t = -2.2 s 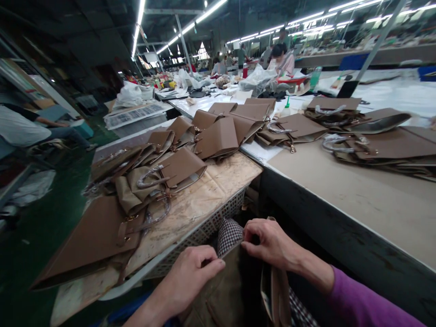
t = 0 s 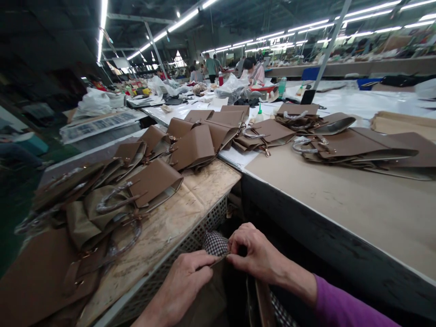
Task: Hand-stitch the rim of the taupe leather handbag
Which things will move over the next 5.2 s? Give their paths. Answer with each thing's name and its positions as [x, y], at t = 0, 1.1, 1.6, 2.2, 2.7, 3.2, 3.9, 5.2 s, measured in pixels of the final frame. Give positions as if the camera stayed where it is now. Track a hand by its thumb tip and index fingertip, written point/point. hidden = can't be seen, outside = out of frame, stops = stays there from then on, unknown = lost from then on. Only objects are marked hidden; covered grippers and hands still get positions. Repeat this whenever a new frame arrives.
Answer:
taupe leather handbag with olive lining: [235, 296] [245, 296] [249, 297] [271, 294] [271, 284] [270, 280] [276, 275] [251, 273]
left hand: [209, 274]/[223, 282] [198, 285]/[217, 283] [227, 274]/[231, 263] [242, 244]/[242, 251] [245, 241]/[243, 250] [244, 238]/[242, 247] [252, 233]/[250, 242] [246, 240]/[245, 248]
right hand: [232, 257]/[237, 259] [261, 302]/[235, 266] [248, 291]/[229, 262] outside/[293, 269] [306, 288]/[291, 273] [307, 280]/[293, 276] [307, 266]/[292, 264] [262, 249]/[260, 257]

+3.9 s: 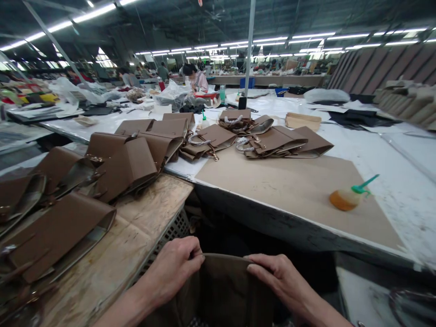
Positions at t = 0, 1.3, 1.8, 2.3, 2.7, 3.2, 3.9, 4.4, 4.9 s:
taupe leather handbag with olive lining: [225, 291] [199, 304] [197, 308] [192, 310] [180, 319] [176, 322] outside outside outside
left hand: [199, 255]/[198, 265] [192, 266]/[190, 278] [193, 269]/[187, 268] [166, 303]/[175, 293] [165, 297]/[170, 298] [167, 292]/[171, 302] [164, 296]/[164, 313] [143, 316]/[154, 316] [151, 305]/[154, 320]
right hand: [250, 266]/[241, 268] [211, 268]/[211, 277] [206, 272]/[208, 283] [205, 271]/[195, 266] [181, 285]/[177, 277] [178, 284]/[176, 288] [179, 292]/[179, 304] [173, 291]/[176, 300] [175, 291]/[181, 300]

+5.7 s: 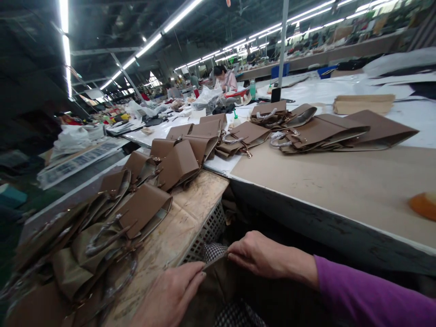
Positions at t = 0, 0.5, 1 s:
left hand: [202, 271]/[209, 277] [195, 274]/[198, 294] [210, 263]/[214, 254]
right hand: [233, 260]/[242, 268] [237, 270]/[237, 266] [245, 264]/[248, 269]

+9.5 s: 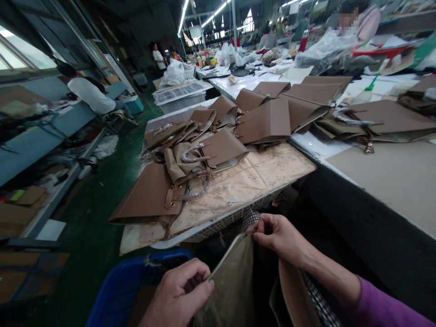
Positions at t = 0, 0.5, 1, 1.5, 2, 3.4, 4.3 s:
taupe leather handbag with olive lining: [252, 286] [257, 280] [263, 273] [269, 269] [271, 272] [271, 291] [271, 286]
left hand: [214, 279]/[209, 297] [232, 259]/[225, 277] [243, 249]/[243, 254] [249, 246]/[249, 256] [251, 249]/[250, 257] [226, 294]/[210, 307] [249, 248]/[238, 269]
right hand: [255, 237]/[264, 236] [259, 240]/[268, 238] [259, 241]/[267, 239] [258, 238]/[265, 237] [257, 239]/[266, 240] [259, 243]/[265, 244] [261, 242]/[269, 244]

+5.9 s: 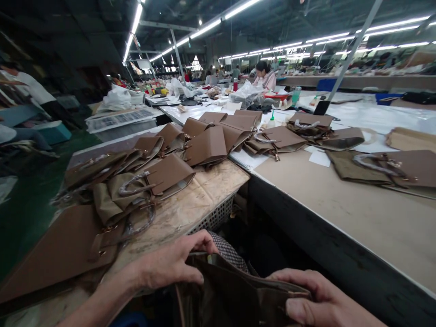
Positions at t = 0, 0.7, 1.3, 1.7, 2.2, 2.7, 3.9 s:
taupe leather handbag with olive lining: [235, 295] [247, 274] [252, 273] [241, 276] [243, 276] [249, 274] [223, 259]
left hand: [201, 282]/[216, 256] [225, 247]/[220, 251] [224, 247]/[217, 252] [223, 250]/[219, 254] [225, 247]/[221, 253] [228, 243]/[221, 254] [224, 266]/[220, 264]
right hand: [289, 305]/[268, 281] [269, 267]/[259, 254] [281, 266]/[266, 253] [276, 261]/[266, 257] [278, 263]/[267, 260] [281, 259]/[271, 259] [218, 253]/[220, 261]

